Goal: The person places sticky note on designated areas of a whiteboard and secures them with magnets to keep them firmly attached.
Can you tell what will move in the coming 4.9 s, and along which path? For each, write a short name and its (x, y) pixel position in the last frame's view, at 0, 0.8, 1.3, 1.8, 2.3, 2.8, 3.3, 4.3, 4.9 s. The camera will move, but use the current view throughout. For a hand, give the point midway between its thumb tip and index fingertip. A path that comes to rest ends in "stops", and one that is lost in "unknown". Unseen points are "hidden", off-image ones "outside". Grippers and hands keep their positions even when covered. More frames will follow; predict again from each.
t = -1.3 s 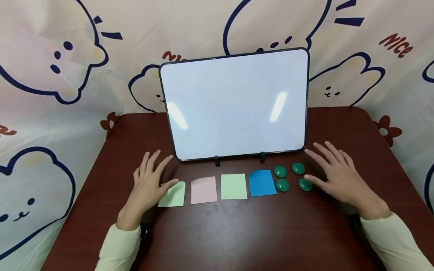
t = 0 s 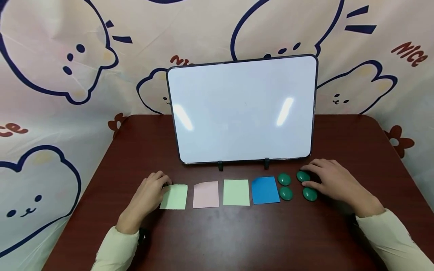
light green sticky note: (174, 197) (178, 188) (184, 178) (187, 164) (191, 155) (194, 152) (196, 150) (199, 149) (199, 149)
round green magnet: (303, 176) (304, 174) (307, 176) (307, 177) (305, 177) (302, 180) (287, 179) (262, 176) (239, 169)
left hand: (166, 188) (165, 181) (170, 170) (175, 154) (179, 145) (184, 141) (185, 139) stops
right hand: (299, 178) (299, 176) (301, 178) (301, 179) (300, 179) (297, 181) (283, 182) (257, 177) (234, 170)

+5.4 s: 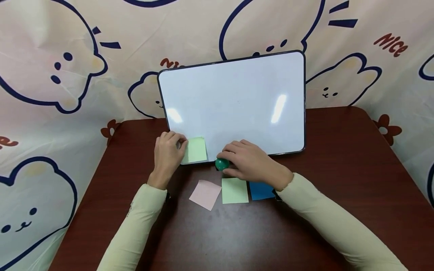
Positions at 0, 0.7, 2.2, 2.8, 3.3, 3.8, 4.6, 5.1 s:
pink sticky note: (205, 194) (205, 194) (205, 194) (205, 194) (205, 194) (205, 194) (206, 190) (205, 180)
round green magnet: (222, 164) (208, 154) (192, 143) stops
left hand: (181, 140) (180, 141) (181, 144) (181, 147) (195, 169) (202, 185) (195, 181) (195, 170)
right hand: (216, 165) (203, 154) (189, 142) (196, 144) (229, 150) (260, 160) (293, 179) (300, 189)

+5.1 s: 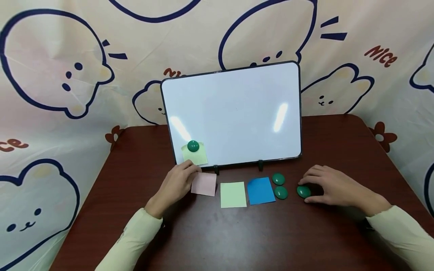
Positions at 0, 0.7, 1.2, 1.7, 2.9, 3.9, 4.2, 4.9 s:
pink sticky note: (204, 184) (212, 170) (216, 159) (219, 153) stops
round green magnet: (304, 191) (303, 190) (303, 188) (301, 188) (281, 178) (258, 166) (252, 164) (241, 160)
left hand: (194, 173) (200, 162) (203, 153) (206, 146) (208, 142) stops
right hand: (297, 193) (298, 193) (297, 190) (296, 190) (277, 179) (253, 169) (247, 166) (235, 161)

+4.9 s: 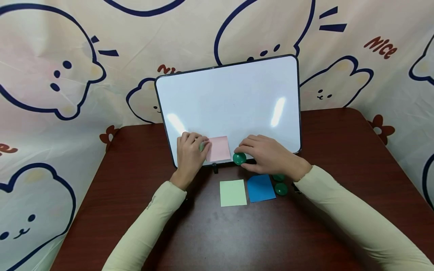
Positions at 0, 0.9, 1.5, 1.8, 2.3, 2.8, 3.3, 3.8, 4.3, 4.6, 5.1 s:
round green magnet: (239, 158) (229, 153) (224, 152) (222, 148) (217, 142) stops
left hand: (205, 141) (206, 142) (205, 142) (205, 142) (205, 142) (206, 142) (206, 143) (211, 155) (220, 181) (221, 186) (220, 186)
right hand: (234, 160) (225, 154) (219, 153) (216, 148) (213, 143) (211, 141) (217, 142) (241, 156) (261, 171) (272, 176) (274, 178)

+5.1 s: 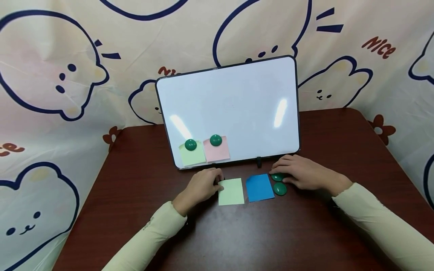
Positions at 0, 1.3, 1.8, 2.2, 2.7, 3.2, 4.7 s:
light green sticky note: (231, 192) (226, 179) (228, 172) (230, 170) (232, 164) (236, 158) (244, 146)
left hand: (219, 185) (213, 169) (214, 164) (215, 162) (218, 158) (222, 152) (230, 139)

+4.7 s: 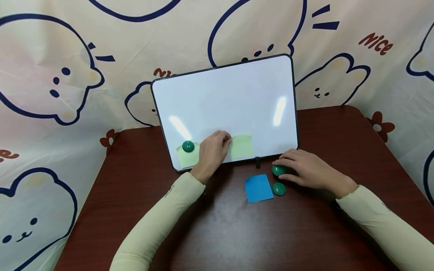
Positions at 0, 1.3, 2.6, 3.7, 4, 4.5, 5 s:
round green magnet: (279, 170) (251, 152) (239, 139) stops
left hand: (227, 140) (227, 139) (226, 139) (237, 164) (241, 176) (244, 181) (243, 180)
right hand: (272, 172) (245, 154) (233, 140) (260, 161) (268, 174) (272, 191) (273, 192)

